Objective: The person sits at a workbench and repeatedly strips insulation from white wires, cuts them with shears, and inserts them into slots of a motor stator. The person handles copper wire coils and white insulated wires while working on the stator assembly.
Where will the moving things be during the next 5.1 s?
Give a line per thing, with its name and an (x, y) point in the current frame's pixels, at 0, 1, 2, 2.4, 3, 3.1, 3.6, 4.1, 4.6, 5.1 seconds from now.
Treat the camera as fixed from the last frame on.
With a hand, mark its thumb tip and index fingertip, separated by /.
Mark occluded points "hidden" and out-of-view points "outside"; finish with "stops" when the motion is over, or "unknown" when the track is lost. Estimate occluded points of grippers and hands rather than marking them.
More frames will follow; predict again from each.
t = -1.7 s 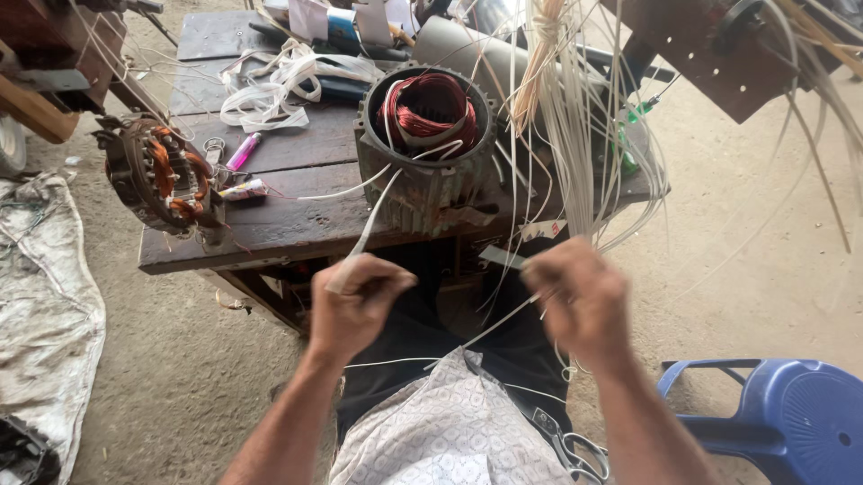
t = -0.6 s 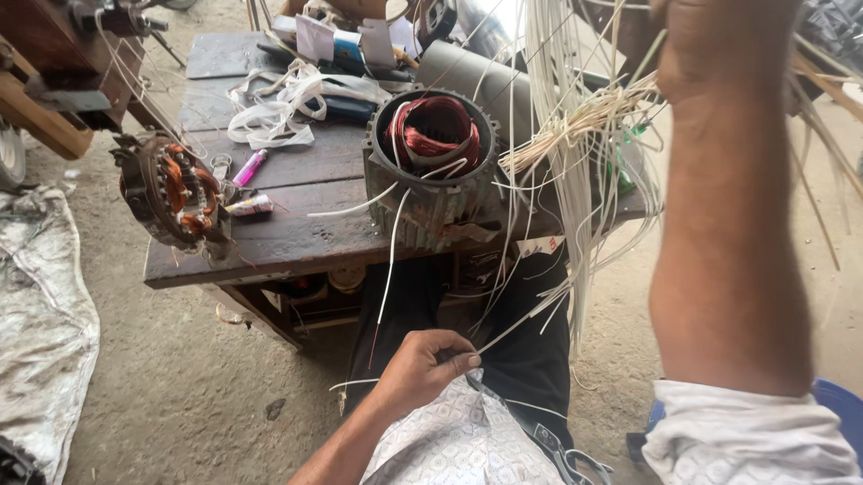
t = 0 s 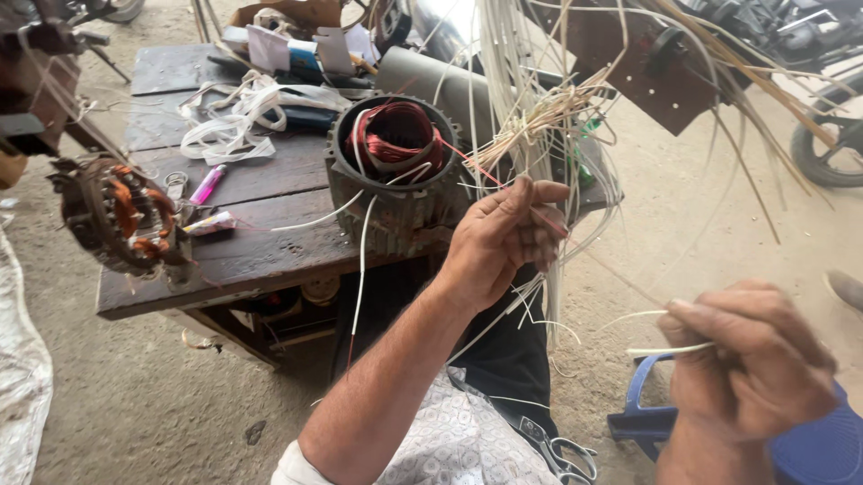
metal shears: (553, 450) (553, 450) (553, 450) (553, 450) (553, 450) (553, 450) (553, 450) (553, 450) (552, 448) (612, 389)
long white insulation sleeve: (670, 349) (473, 213) (483, 211) (479, 235) (392, 243) (382, 241) (412, 254) (492, 312) (538, 289) (541, 280)
thin copper lead wire: (566, 238) (474, 226) (478, 205) (470, 253) hidden hidden hidden (473, 272) stops
left hand: (519, 184)/(555, 197) (499, 255)/(503, 247) (508, 230)/(502, 203) (494, 278)/(517, 285) (336, 318)/(352, 331) (309, 312)/(326, 324) (375, 344)/(387, 354) (475, 339)/(487, 348) (531, 302)/(538, 311) (537, 289)/(548, 295)
right hand: (666, 311)/(690, 306) (470, 151)/(473, 164) (439, 150)/(442, 154) (438, 154)/(444, 161) (436, 152)/(439, 153) (437, 153)/(440, 155) (435, 150)/(439, 155) (555, 361)/(554, 350) outside/(570, 470) (614, 444)/(651, 448)

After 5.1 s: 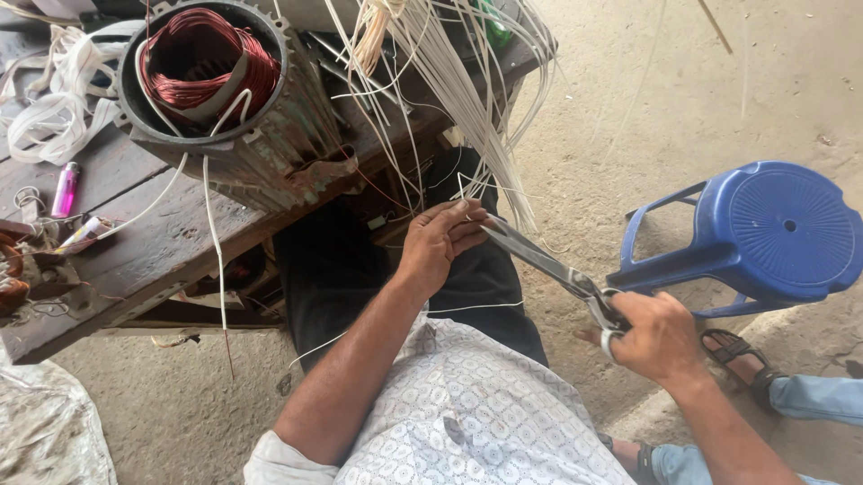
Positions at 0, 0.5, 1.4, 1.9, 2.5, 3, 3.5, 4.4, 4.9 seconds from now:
metal shears: (573, 280) (561, 275) (526, 349) (515, 340) stops
long white insulation sleeve: (462, 191) (467, 187) (449, 227) (477, 253) (524, 143) (316, 192) (293, 125) (376, 178) (579, 285)
white sleeve offcut: hidden hidden hidden hidden (456, 257) (367, 335) (332, 334) (333, 318) (333, 318)
thin copper lead wire: (382, 191) (382, 191) (382, 191) (382, 191) (382, 191) hidden hidden (372, 236) (430, 202)
left hand: (459, 202)/(476, 204) (469, 207)/(483, 205) (453, 254)/(461, 256) (470, 284)/(483, 290) (457, 265)/(465, 262) (364, 373)/(362, 365) (265, 400)/(285, 396) (338, 250)/(349, 232) (486, 238)/(504, 236)
right hand: (580, 336)/(620, 328) (568, 328)/(602, 311) (556, 373)/(542, 351) (488, 250)/(481, 227) (534, 157)/(520, 134) (327, 248)/(330, 202) (295, 155)/(293, 145) (374, 206)/(377, 211) (566, 314)/(561, 306)

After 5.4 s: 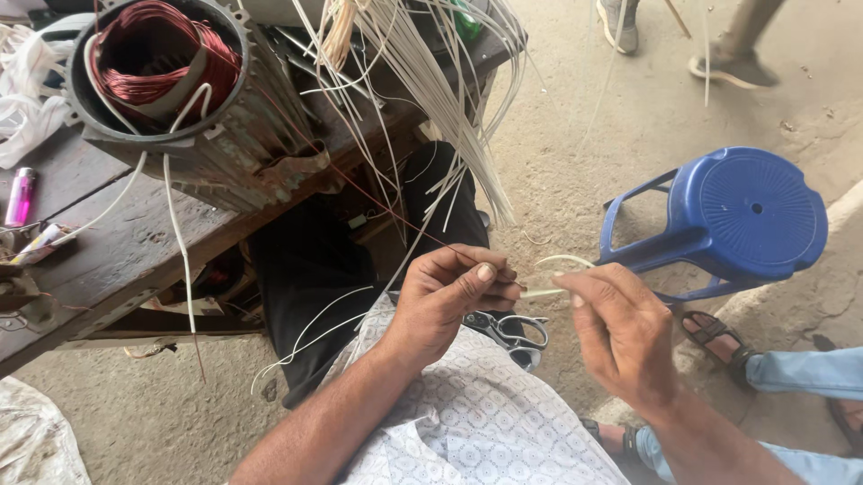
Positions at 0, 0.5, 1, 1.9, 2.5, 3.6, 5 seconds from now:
long white insulation sleeve: (560, 260) (544, 235) (537, 238) (552, 246) (553, 256) (535, 263) (500, 263)
thin copper lead wire: (398, 218) (389, 214) (396, 206) (368, 215) (366, 212) (362, 212) (368, 209)
left hand: (485, 266)/(501, 263) (481, 269)/(484, 264) (485, 273)/(486, 268) (479, 262)/(478, 264) stops
right hand: (573, 290)/(560, 276) (509, 305)/(520, 290) (518, 295)/(512, 287) (523, 292)/(528, 272) (522, 291)/(525, 274) (513, 291)/(516, 274) (496, 282)/(501, 267)

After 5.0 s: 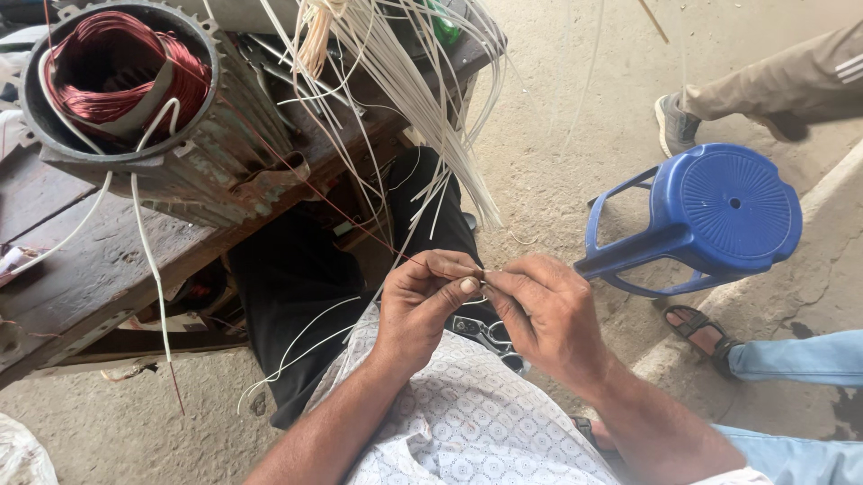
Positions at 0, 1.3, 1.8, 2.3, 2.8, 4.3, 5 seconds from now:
long white insulation sleeve: (491, 273) (468, 265) (486, 260) (572, 300) (566, 307) (549, 254) (538, 249)
thin copper lead wire: (353, 222) (350, 219) (319, 236) (316, 193) (306, 193) (281, 152) (266, 147)
left hand: (470, 283)/(465, 279) (440, 260)/(442, 253) (422, 250)/(430, 248) (379, 235)/(404, 223) (388, 224)/(411, 229) (343, 178)/(358, 185) (331, 168)/(348, 179)
right hand: (487, 293)/(491, 278) (479, 276)/(487, 271) (478, 298)/(501, 268) (511, 280)/(504, 257) (495, 283)/(488, 256) (408, 210)/(406, 195) (379, 203)/(377, 188)

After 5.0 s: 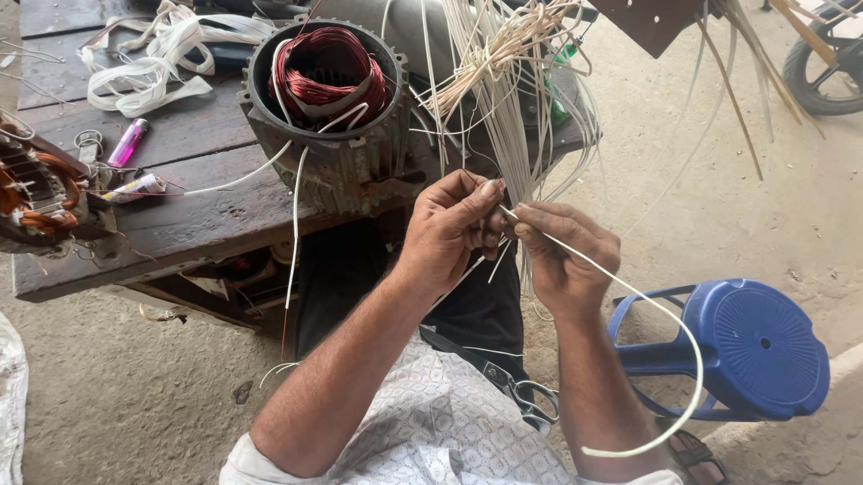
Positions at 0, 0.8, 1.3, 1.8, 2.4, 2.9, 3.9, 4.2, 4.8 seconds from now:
long white insulation sleeve: (654, 304) (616, 272) (636, 268) (659, 245) (722, 289) (708, 297) (639, 341) (628, 320) (610, 325)
thin copper lead wire: (440, 151) (428, 137) (434, 136) (434, 139) (458, 139) (469, 149) (445, 154) (430, 127) (421, 124)
left hand: (486, 184)/(492, 197) (468, 163)/(472, 181) (486, 183)/(493, 187) (483, 183)/(488, 182) (494, 180)/(497, 184) (501, 189)/(498, 187) (503, 198)/(507, 199) (454, 159)/(476, 153) (443, 154)/(463, 171)
right hand: (517, 225)/(522, 212) (499, 209)/(501, 200) (525, 205)/(535, 199) (534, 216)/(539, 209) (759, 304)/(738, 287) (661, 283)/(677, 262) (525, 243)/(542, 241) (525, 229)/(539, 229) (490, 211)/(498, 210)

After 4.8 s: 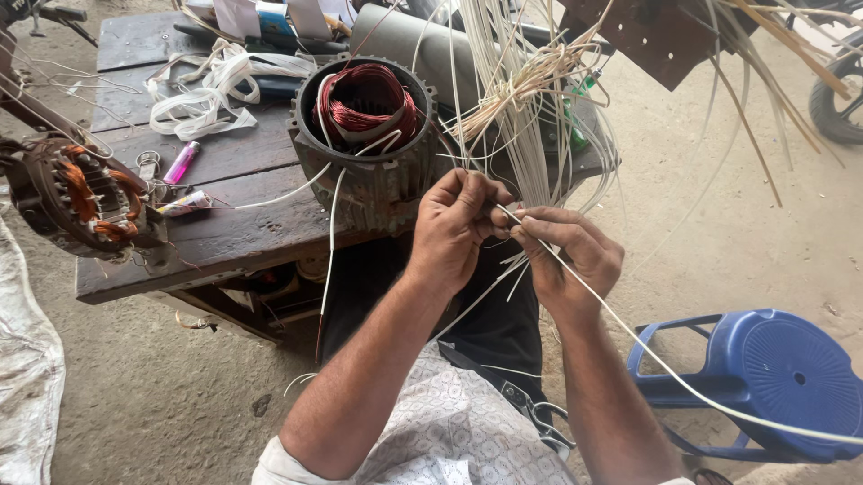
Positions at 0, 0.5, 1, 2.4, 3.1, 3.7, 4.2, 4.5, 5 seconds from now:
long white insulation sleeve: (634, 338) (575, 320) (578, 305) (626, 262) (564, 266) (581, 291) (585, 286) (584, 291) (628, 280)
thin copper lead wire: (452, 148) (452, 146) (446, 142) (447, 143) (442, 149) (450, 135) (449, 137) (450, 144) (480, 162)
left hand: (471, 175)/(490, 191) (478, 174)/(492, 185) (467, 157)/(468, 168) (462, 166)/(468, 175) (486, 179)/(495, 163) (469, 159)/(487, 171) (463, 151)/(472, 169) (465, 155)/(475, 172) (506, 197)/(509, 192)
right hand: (516, 228)/(524, 227) (503, 211)/(511, 206) (503, 207)/(513, 209) (529, 203)/(532, 199) (516, 211)/(526, 211) (513, 203)/(520, 202) (508, 200)/(518, 203) (500, 197)/(508, 200) (563, 231)/(563, 225)

